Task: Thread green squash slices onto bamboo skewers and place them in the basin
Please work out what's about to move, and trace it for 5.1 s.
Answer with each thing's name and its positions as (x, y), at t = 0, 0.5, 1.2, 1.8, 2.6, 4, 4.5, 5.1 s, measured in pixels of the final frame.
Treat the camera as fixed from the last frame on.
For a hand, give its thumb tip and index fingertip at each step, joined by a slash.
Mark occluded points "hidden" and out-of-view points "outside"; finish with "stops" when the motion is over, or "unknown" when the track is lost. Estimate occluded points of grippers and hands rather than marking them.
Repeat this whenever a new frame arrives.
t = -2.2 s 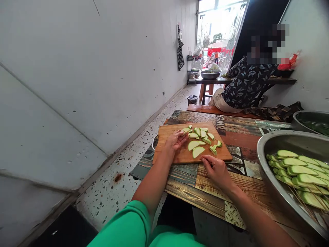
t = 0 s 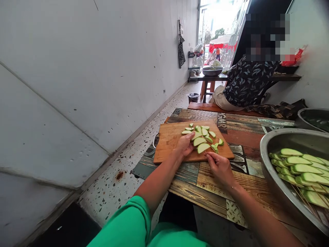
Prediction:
bamboo skewer loaded with squash slices: (202, 145) (207, 139) (202, 142) (204, 141) (198, 144) (196, 147) stops
green squash slice: (196, 136) (204, 131) (197, 133) (200, 132) (193, 136) (191, 139) stops
left hand: (196, 131)/(199, 132) (187, 134)/(190, 129) (192, 135)/(189, 127) (189, 131)/(189, 129) (181, 128)/(181, 127) (181, 128)/(181, 128) (181, 128)/(182, 128) (185, 129)/(185, 128)

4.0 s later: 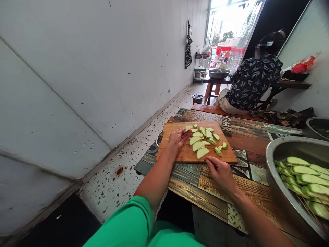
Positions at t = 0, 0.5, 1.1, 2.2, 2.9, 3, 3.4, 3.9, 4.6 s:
green squash slice: (188, 128) (188, 128) (192, 130) (191, 132) stops
left hand: (185, 128)/(186, 128) (185, 128)/(186, 128) (190, 130)/(190, 129) (190, 128)/(194, 128) (192, 129)/(195, 129) (192, 129)/(195, 128) (193, 130)/(196, 128) (193, 130)/(197, 129) (192, 126)/(198, 131)

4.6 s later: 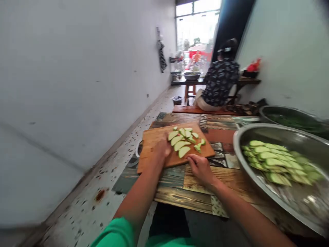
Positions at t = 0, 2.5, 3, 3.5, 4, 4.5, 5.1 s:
thin bamboo skewer: hidden hidden (191, 154) (204, 155) (203, 151) (203, 150) (189, 149)
left hand: (170, 129)/(177, 133) (175, 134)/(177, 133) (179, 134)/(184, 140) (185, 151)/(183, 147) (186, 143)/(184, 142) unknown

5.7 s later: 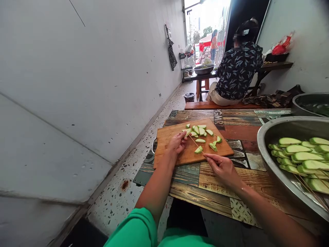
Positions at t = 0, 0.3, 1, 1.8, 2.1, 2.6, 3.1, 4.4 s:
thin bamboo skewer: (198, 148) (198, 147) (198, 147) (197, 147) (198, 148) (198, 148) (198, 150) (211, 149)
green squash slice: (187, 132) (187, 132) (185, 133) (187, 131) (187, 132) (190, 135) (189, 134) (208, 144)
left hand: (188, 131)/(185, 133) (188, 131)/(185, 133) (186, 130)/(182, 133) (187, 131)/(186, 132) (187, 131)/(186, 133) (191, 132)/(188, 134) (188, 131)/(191, 132) (196, 137)/(193, 132)
right hand: (207, 158)/(202, 156) (207, 158)/(202, 156) (207, 159)/(201, 156) (206, 159)/(201, 157) (207, 160)/(201, 157) (206, 159)/(202, 157) (204, 159)/(199, 160) (211, 152)/(207, 155)

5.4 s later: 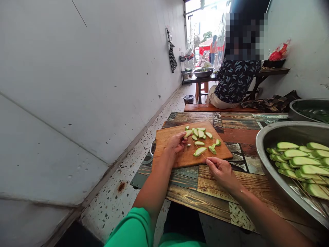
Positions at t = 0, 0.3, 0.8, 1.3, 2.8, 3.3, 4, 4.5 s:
thin bamboo skewer: (200, 152) (200, 153) (200, 153) (201, 154) (206, 153) (220, 148) (215, 148) (223, 149)
green squash slice: (199, 151) (199, 151) (199, 151) (200, 152) (204, 149) (216, 141) (213, 143) (221, 142)
half-moon green squash slice: (188, 133) (188, 134) (188, 134) (190, 135) (201, 141) (214, 135) (210, 139) (220, 137)
left hand: (187, 133)/(187, 132) (187, 133)/(187, 132) (188, 133)/(186, 133) (192, 135)/(189, 134) (203, 137)/(200, 141) (199, 141)/(200, 138) (197, 143)/(197, 140) (193, 146)/(195, 145)
right hand: (206, 160)/(204, 166) (206, 160)/(203, 166) (206, 160)/(203, 167) (206, 162)/(202, 166) (208, 159)/(203, 162) (219, 150)/(213, 151) (216, 153)/(210, 154) (222, 148)/(217, 151)

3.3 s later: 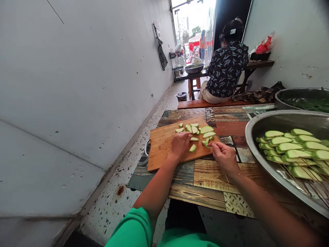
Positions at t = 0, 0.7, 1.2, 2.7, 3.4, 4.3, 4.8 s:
thin bamboo skewer: (212, 142) (208, 143) (215, 142) (205, 144) (210, 150) (199, 141) (162, 136)
green squash slice: (209, 135) (206, 138) (213, 136) (204, 142) (209, 144) (206, 151) (206, 153)
half-moon green squash slice: (207, 130) (203, 133) (212, 131) (199, 132) (203, 134) (191, 127) (155, 125)
left hand: (193, 137)/(193, 133) (190, 139)/(191, 136) (187, 142)/(189, 141) (200, 132)/(205, 137) (210, 139)/(214, 140) (197, 130)/(201, 132) (161, 124)/(163, 122)
right hand: (211, 144)/(207, 146) (209, 147)/(204, 148) (215, 142)/(210, 145) (205, 148)/(201, 152) (206, 144)/(203, 148) (204, 147)/(201, 148) (202, 154)/(202, 158)

